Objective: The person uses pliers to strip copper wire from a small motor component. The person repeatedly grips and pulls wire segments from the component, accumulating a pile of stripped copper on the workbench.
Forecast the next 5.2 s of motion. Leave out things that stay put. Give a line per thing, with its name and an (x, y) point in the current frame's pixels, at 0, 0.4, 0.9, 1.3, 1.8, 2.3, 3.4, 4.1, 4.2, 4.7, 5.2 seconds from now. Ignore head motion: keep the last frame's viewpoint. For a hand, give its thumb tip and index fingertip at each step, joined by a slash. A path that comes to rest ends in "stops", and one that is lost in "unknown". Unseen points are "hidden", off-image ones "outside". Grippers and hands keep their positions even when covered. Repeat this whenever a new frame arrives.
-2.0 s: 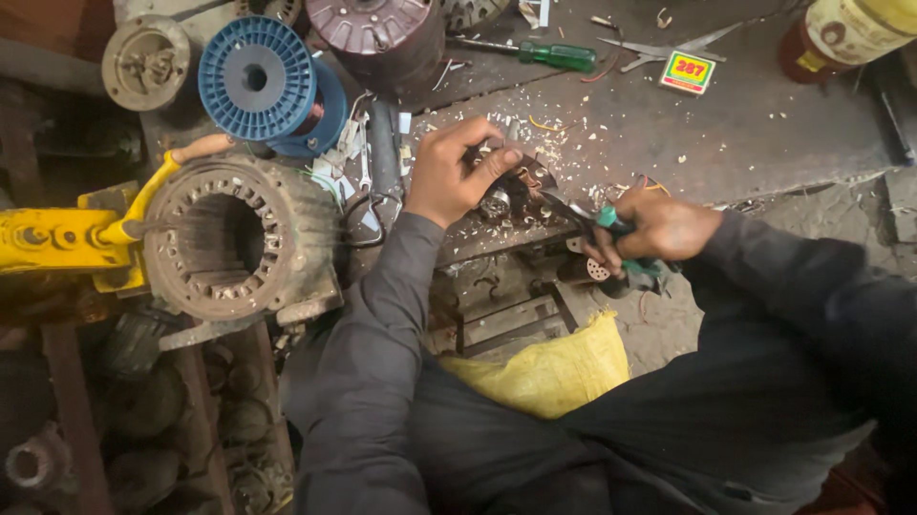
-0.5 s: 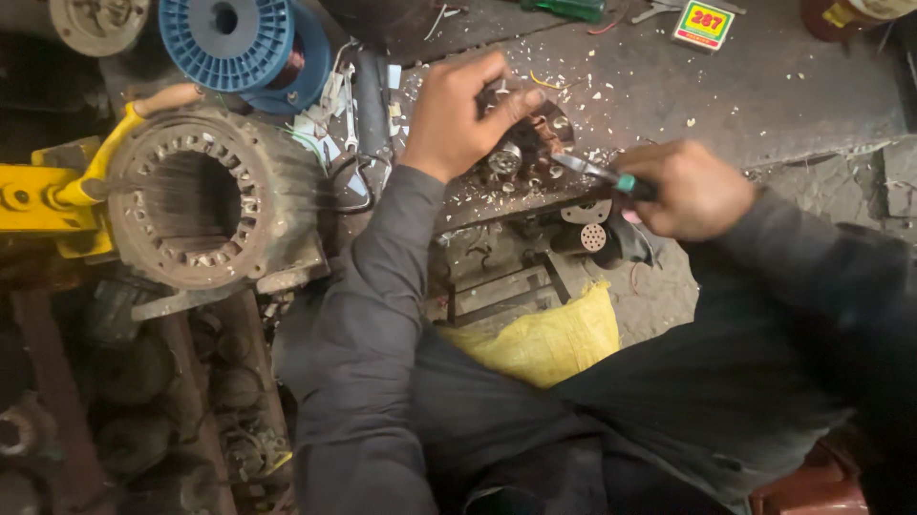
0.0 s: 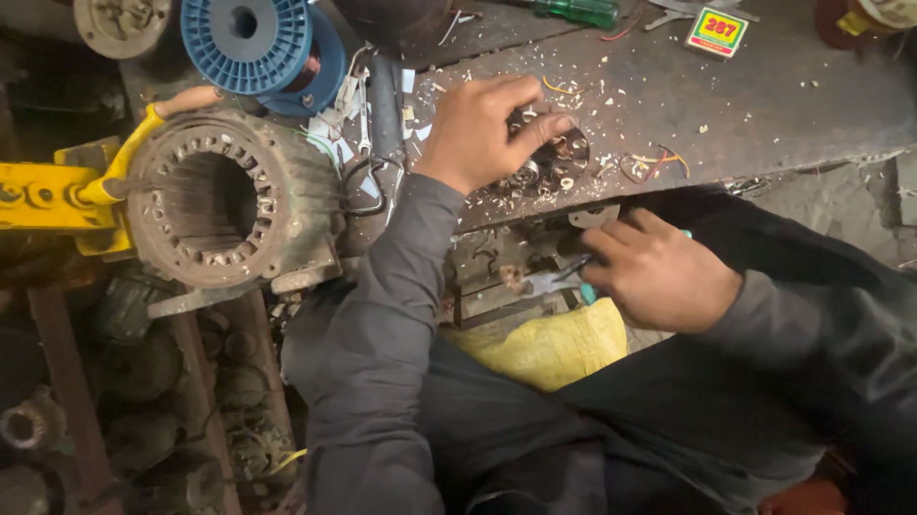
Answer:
green-handled cutting pliers: (585, 282) (671, 132) (667, 116) (638, 130) (635, 146) (612, 148) (671, 88) (633, 109) (630, 111) (622, 129) (676, 100)
small round motor stator with copper coils: (530, 154) (526, 143) (517, 153) (511, 147) (508, 160) (491, 144) (460, 90) (505, 132) (506, 130) (504, 142) (492, 122)
left hand: (566, 122)/(528, 107) (562, 129)/(530, 74) (511, 145)/(488, 103) (508, 98)/(490, 109) (490, 79)/(490, 109) (485, 57)/(484, 83) (485, 39)/(472, 29) (521, 89)/(514, 43) (522, 95)/(518, 44) (512, 92)/(514, 59) (503, 70)/(509, 19)
right hand: (618, 278)/(599, 265) (699, 158)/(680, 136) (695, 129)/(691, 118) (659, 159)/(654, 134) (666, 155)/(671, 136) (629, 169)/(600, 169) (708, 124)/(680, 93) (681, 127)/(690, 112) (673, 126)/(689, 112) (640, 141)/(615, 139) (714, 109)/(698, 90)

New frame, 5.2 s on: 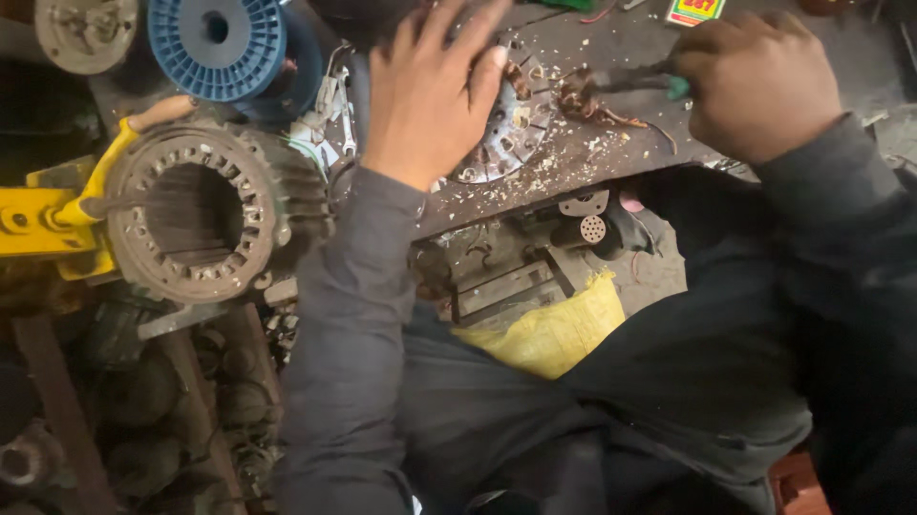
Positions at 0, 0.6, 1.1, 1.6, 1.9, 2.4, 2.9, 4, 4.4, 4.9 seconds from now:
green-handled cutting pliers: (662, 80) (653, 60) (610, 95) (623, 108) (616, 108) (606, 133) (666, 79) (627, 90) (601, 102) (584, 101)
left hand: (491, 62)/(494, 12) (488, 63)/(474, 27) (495, 58)/(469, 29) (518, 58)/(497, 35) (507, 50)/(488, 28) (494, 65)/(488, 33) (487, 46)/(486, 19) (480, 59)/(461, 30) (479, 58)/(441, 31) (486, 57)/(450, 27)
right hand: (700, 86)/(683, 69) (701, 93)/(675, 71) (652, 113)/(666, 100) (643, 125)/(618, 109) (663, 128)/(631, 98) (634, 149)/(608, 149) (701, 90)/(688, 78) (682, 104)/(661, 89) (658, 124)/(661, 110) (632, 108)/(637, 99)

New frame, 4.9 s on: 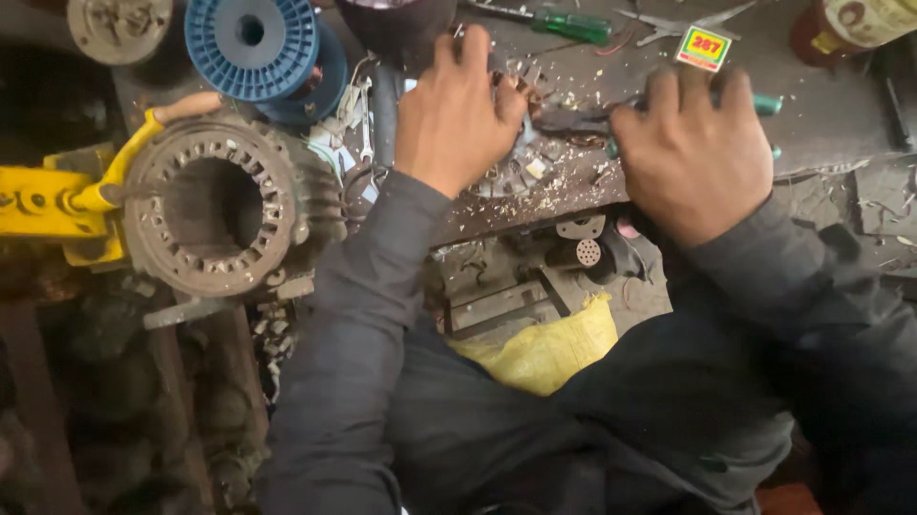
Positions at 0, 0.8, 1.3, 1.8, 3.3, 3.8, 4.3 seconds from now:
green-handled cutting pliers: (602, 126) (659, 97) (676, 86) (619, 121) (676, 92) (617, 124) (641, 76)
small round motor stator with copper coils: (490, 136) (481, 104) (474, 109) (487, 128) (495, 136) (496, 136) (486, 125)
left hand: (511, 76)/(479, 44) (493, 60)/(506, 27) (494, 78)/(499, 32) (522, 101)/(490, 44) (509, 114)/(490, 44) (522, 111)/(482, 52) (499, 108)/(469, 48)
right hand: (648, 137)/(652, 128) (699, 109)/(683, 91) (731, 108)/(710, 91) (665, 134)/(664, 120) (737, 116)/(718, 98) (654, 133)/(657, 114) (653, 110)/(619, 91)

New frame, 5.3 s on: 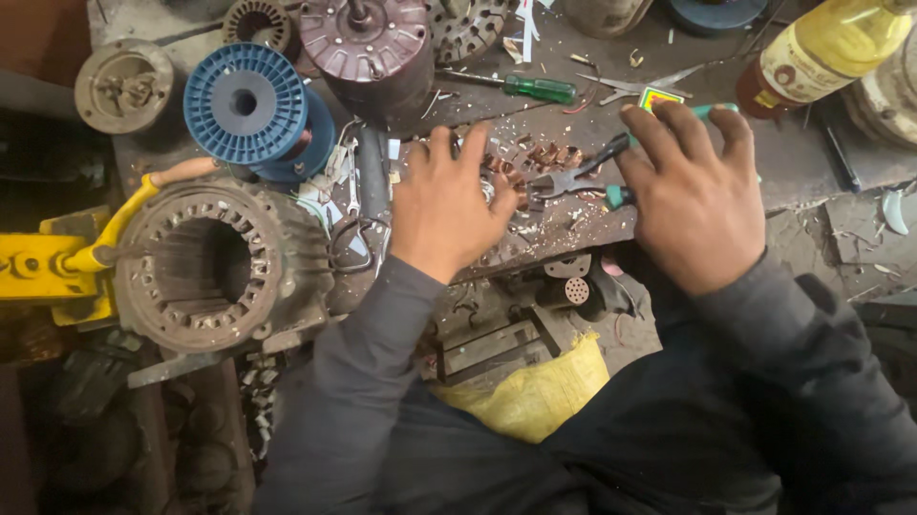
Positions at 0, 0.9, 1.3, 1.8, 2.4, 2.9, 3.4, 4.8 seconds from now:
green-handled cutting pliers: (605, 175) (612, 163) (617, 148) (617, 147) (587, 178) (586, 165) (591, 166) (619, 152)
small round motor stator with copper coils: (480, 200) (477, 186) (472, 195) (475, 195) (475, 200) (487, 179) (472, 178) (474, 192)
left hand: (500, 185)/(479, 127) (492, 165)/(467, 118) (477, 163)/(448, 112) (489, 168)/(466, 123) (500, 178)/(482, 128) (498, 149)/(480, 120) (494, 149)/(475, 119) (485, 179)/(477, 120)
right hand: (646, 180)/(629, 151) (620, 183)/(596, 178) (653, 157)/(647, 143) (642, 168)/(631, 139) (624, 189)/(606, 168) (607, 174)/(601, 155) (625, 192)/(597, 159) (658, 181)/(624, 153)

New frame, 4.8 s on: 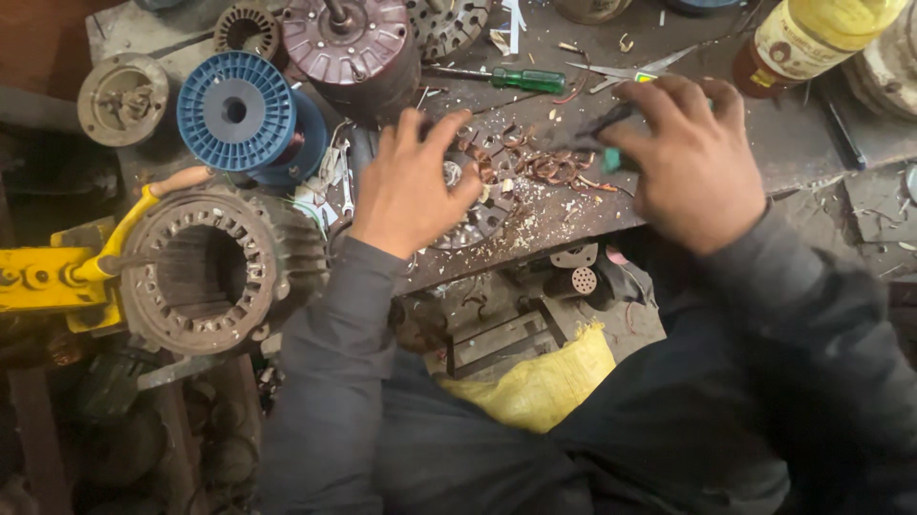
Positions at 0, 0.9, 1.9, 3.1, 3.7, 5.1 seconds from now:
green-handled cutting pliers: (602, 139) (567, 159) (564, 176) (598, 131) (577, 167) (556, 178)
left hand: (469, 173)/(458, 114) (470, 171)/(455, 118) (474, 184)/(453, 124) (477, 176)/(475, 112) (469, 172)/(459, 121) (471, 177)/(458, 134)
right hand: (643, 166)/(607, 139) (594, 178)/(558, 159) (604, 183)/(589, 163) (634, 146)/(609, 131) (614, 177)/(595, 156) (590, 193)/(558, 193)

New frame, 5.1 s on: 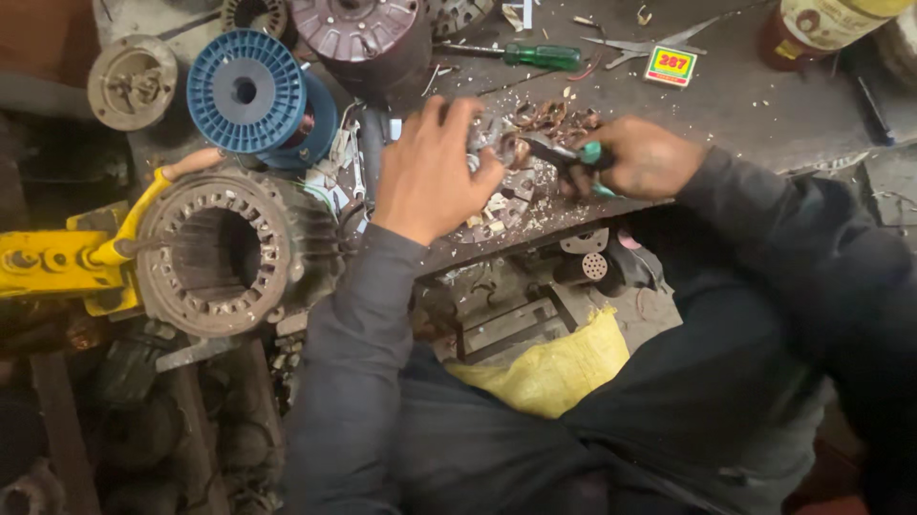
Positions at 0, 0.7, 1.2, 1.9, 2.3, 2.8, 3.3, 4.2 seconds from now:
green-handled cutting pliers: (573, 157) (653, 85) (671, 72) (650, 73) (664, 74) stops
small round motor stator with copper coils: (476, 177) (467, 163) (461, 159) (454, 168) (461, 163) stops
left hand: (486, 155)/(473, 110) (493, 130)/(457, 91) (471, 128)/(433, 114) (461, 130)/(436, 139) (474, 134)/(441, 148) (479, 133)/(447, 143) (482, 136)/(449, 147) (483, 139)/(448, 151)
right hand: (608, 172)/(574, 173) (686, 96)/(663, 78) (697, 96)/(691, 80) (618, 118)/(632, 74) (555, 111)/(560, 99) (545, 118)/(543, 105) (532, 138)/(542, 116) (563, 111)/(565, 102)

